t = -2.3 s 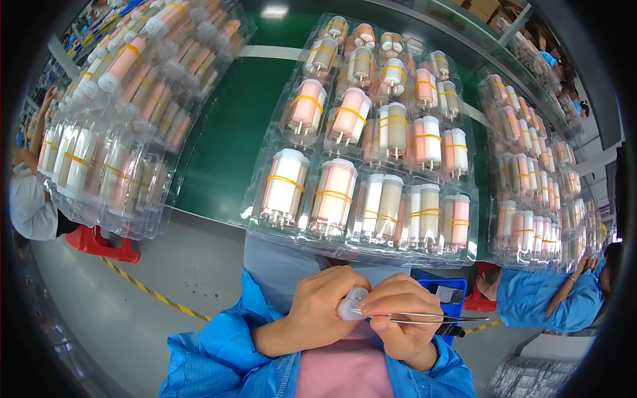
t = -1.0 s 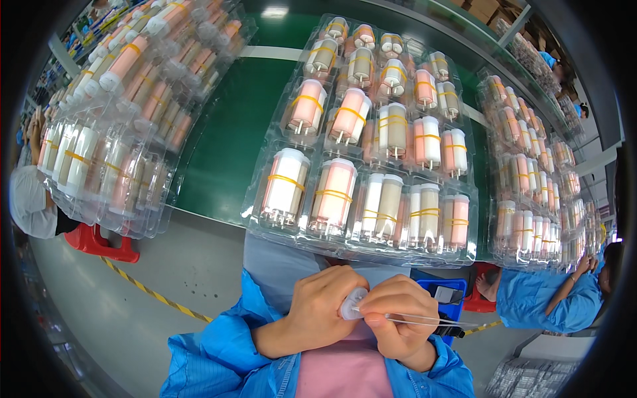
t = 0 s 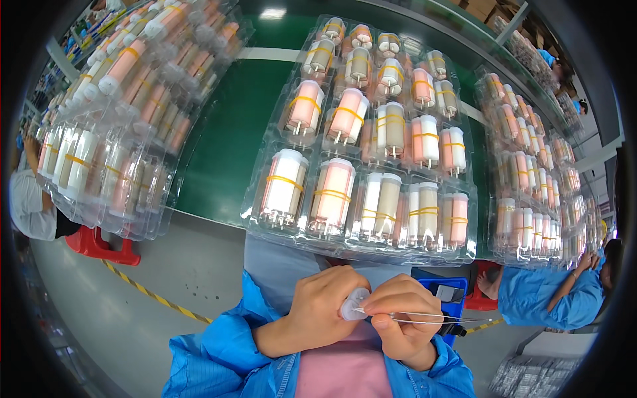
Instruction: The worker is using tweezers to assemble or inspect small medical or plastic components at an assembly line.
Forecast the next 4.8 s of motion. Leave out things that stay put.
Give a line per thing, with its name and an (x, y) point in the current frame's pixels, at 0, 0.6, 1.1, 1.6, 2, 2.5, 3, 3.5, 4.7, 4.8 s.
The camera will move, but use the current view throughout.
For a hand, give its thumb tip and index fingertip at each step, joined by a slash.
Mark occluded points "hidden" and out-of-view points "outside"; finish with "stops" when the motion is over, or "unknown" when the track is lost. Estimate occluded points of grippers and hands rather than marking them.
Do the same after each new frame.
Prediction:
metal tweezers: (420, 317) (423, 327) (425, 306) (424, 306) (424, 305) (427, 304) (429, 302) (424, 307) (423, 316) (423, 319)
right hand: (363, 316)/(369, 306) (361, 320)/(369, 311) (382, 308)/(383, 296) (376, 304)/(380, 294) (375, 301)/(379, 293) (377, 300)/(379, 292) (377, 299)/(380, 293) (367, 300)/(372, 296) (364, 307)/(375, 296) (363, 309)/(373, 298)

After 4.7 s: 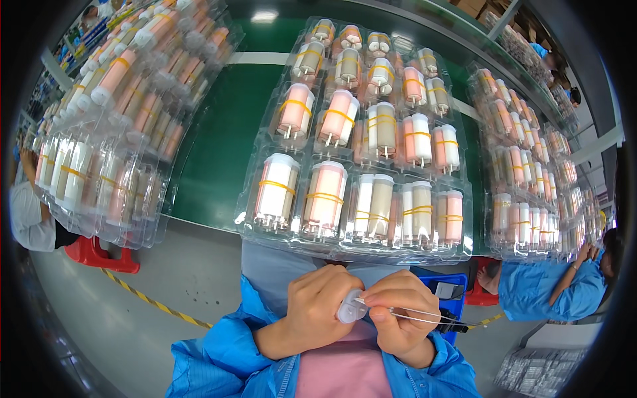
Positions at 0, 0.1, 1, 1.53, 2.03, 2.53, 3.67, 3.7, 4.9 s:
metal tweezers: (420, 315) (420, 318) (428, 299) (433, 289) (432, 284) (427, 284) (415, 316) stops
left hand: (364, 292)/(357, 290) (363, 292)/(357, 291) (359, 294)/(354, 292) (373, 315)/(371, 280) (377, 320)/(367, 288) (378, 325)/(360, 291) (368, 306)/(358, 294) (368, 305)/(358, 294) (360, 294)/(354, 288)
right hand: (360, 308)/(371, 297) (360, 310)/(369, 299) (386, 302)/(385, 293) (402, 298)/(394, 282) (403, 294)/(394, 280) (393, 295)/(386, 282) (362, 322)/(366, 311) (362, 322)/(366, 310) (357, 316)/(361, 306)

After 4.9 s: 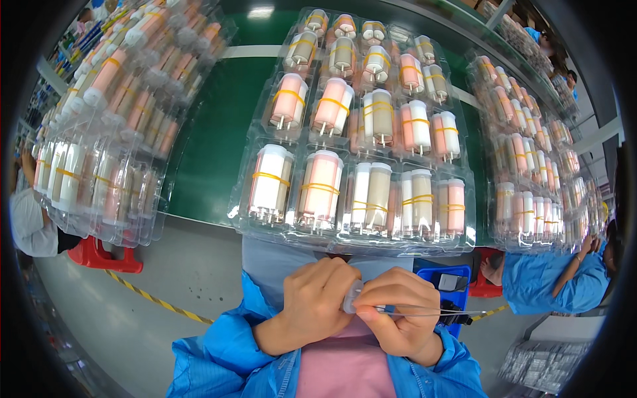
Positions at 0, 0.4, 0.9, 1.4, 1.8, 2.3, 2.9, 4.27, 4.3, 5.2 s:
metal tweezers: (418, 310) (416, 306) (422, 300) (422, 299) (422, 299) (423, 300) (422, 302) (430, 289) (432, 290) (419, 329)
left hand: (361, 287)/(354, 282) (369, 294)/(356, 285) (373, 299)/(359, 288) (373, 298)/(359, 289) (371, 296)/(358, 288) (372, 297)/(359, 288) (372, 297)/(359, 289) (371, 292)/(357, 289) stops
right hand: (358, 311)/(361, 301) (367, 310)/(370, 300) (371, 304)/(375, 293) (369, 300)/(374, 291) (371, 298)/(374, 291) (371, 299)/(375, 291) (371, 301)/(374, 293) (376, 298)/(377, 290) (379, 298)/(379, 290) (359, 310)/(367, 301)

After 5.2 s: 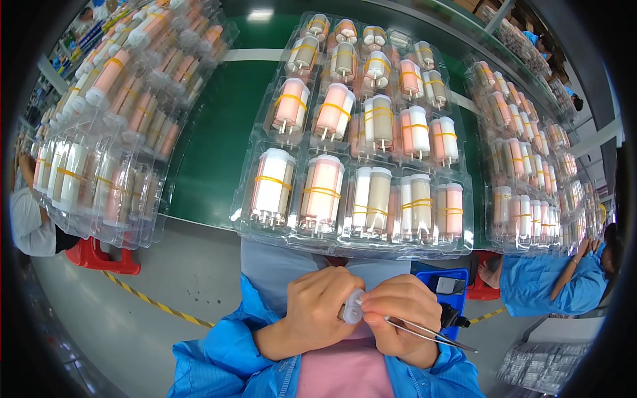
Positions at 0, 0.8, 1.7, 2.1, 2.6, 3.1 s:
metal tweezers: (418, 329) (432, 289) (432, 281) (435, 282) (427, 295) (419, 305)
left hand: (367, 294)/(358, 291) (370, 297)/(359, 287) (381, 321)/(360, 286) (381, 321)/(363, 289) (367, 311)/(361, 293) (365, 305)/(361, 293)
right hand: (359, 311)/(367, 302) (398, 294)/(389, 285) (402, 287)/(396, 268) (406, 289)/(398, 274) (379, 302)/(378, 292) (370, 307)/(373, 297)

